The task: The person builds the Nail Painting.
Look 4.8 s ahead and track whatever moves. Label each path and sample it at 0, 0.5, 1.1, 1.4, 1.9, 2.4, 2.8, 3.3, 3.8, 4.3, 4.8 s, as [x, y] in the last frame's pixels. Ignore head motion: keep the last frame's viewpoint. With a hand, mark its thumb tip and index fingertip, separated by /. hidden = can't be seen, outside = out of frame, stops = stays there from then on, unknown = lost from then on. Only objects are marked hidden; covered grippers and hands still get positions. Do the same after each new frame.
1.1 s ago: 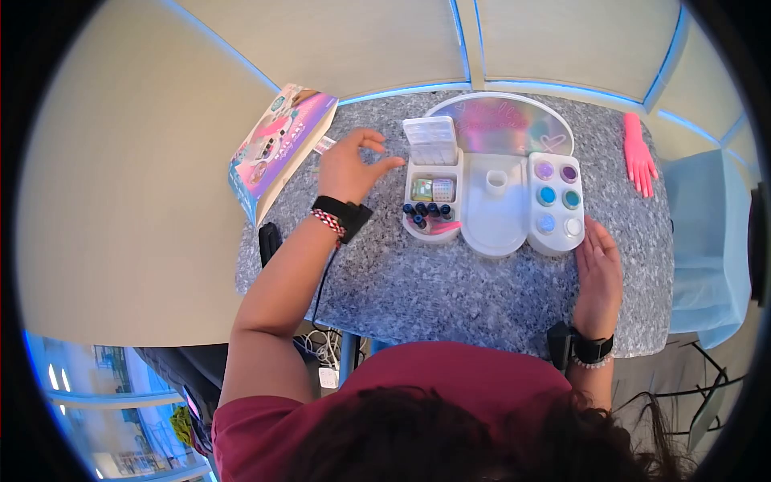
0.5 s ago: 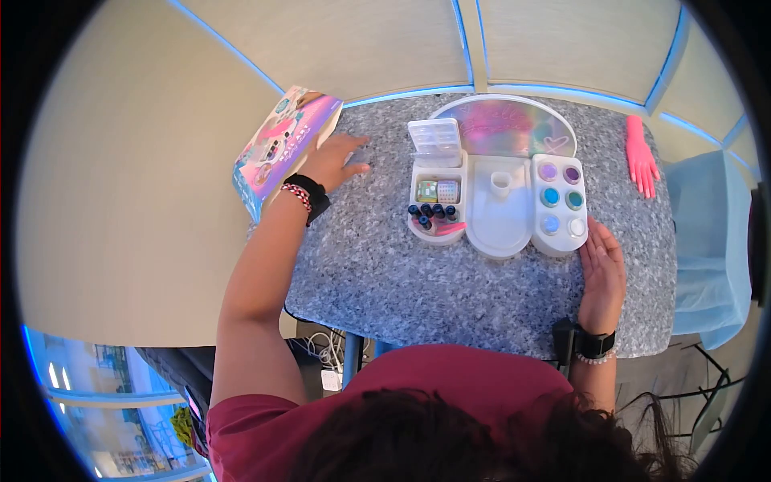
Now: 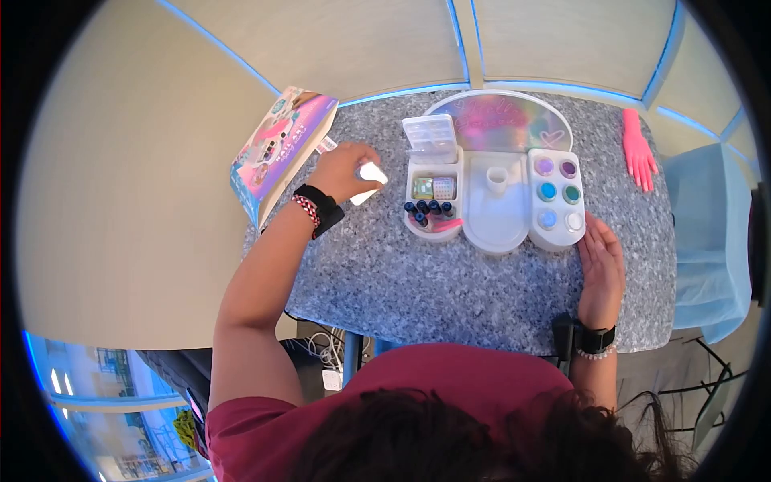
shiny white nail sticker sheet: [369, 182] [402, 148] hidden hidden hidden hidden hidden hidden hidden hidden hidden
pink patterned nail sticker sheet: [326, 145] [326, 145] [333, 152] [343, 151] [417, 144] [431, 150] [431, 156] [427, 160] hidden hidden hidden
small clear nail sticker sheet: hidden hidden hidden hidden hidden hidden [313, 178] [344, 177] [413, 165] hidden hidden
left hand: [375, 179]/[374, 156] [401, 147]/[398, 142] [336, 138]/[317, 130] [342, 150]/[327, 132] [398, 139]/[389, 142] [340, 163]/[328, 155] [314, 177]/[305, 171] [337, 175]/[333, 172] [401, 165]/[403, 162] [420, 163]/[427, 161] [388, 128]/[396, 118]
right hand: [602, 239]/[597, 215] [601, 238]/[597, 217] [603, 239]/[596, 217] [626, 241]/[615, 219] [579, 185]/[574, 141] [448, 147]/[449, 143] [452, 167]/[451, 145] [535, 204]/[537, 167] [570, 232]/[574, 205] [615, 203]/[625, 178] [623, 160]/[641, 126]

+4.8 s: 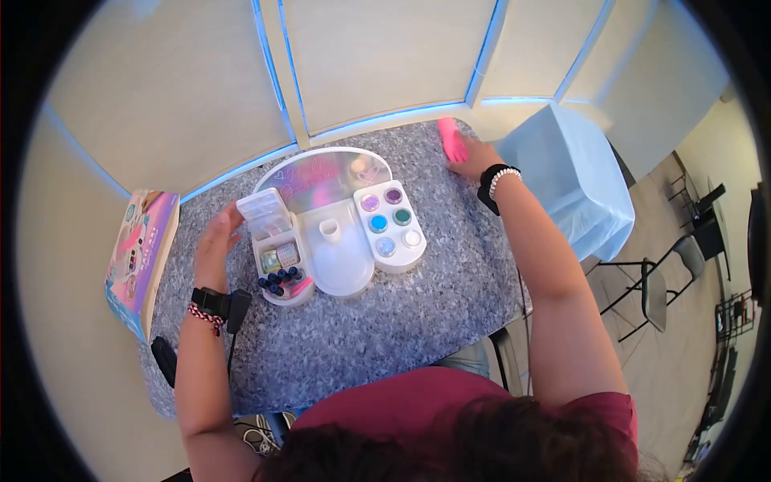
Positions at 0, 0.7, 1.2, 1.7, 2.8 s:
pink practice hand: [454, 143] [354, 217] [329, 234] [318, 205] [322, 206]
left hand: [226, 214]/[231, 202] [185, 257]/[198, 239] [204, 260]/[211, 248] [222, 258]/[231, 250] [203, 261]/[223, 279]
right hand: [448, 164]/[458, 127] [356, 253]/[360, 199] [330, 267]/[331, 219] [309, 241]/[323, 194] [476, 171]/[469, 197]

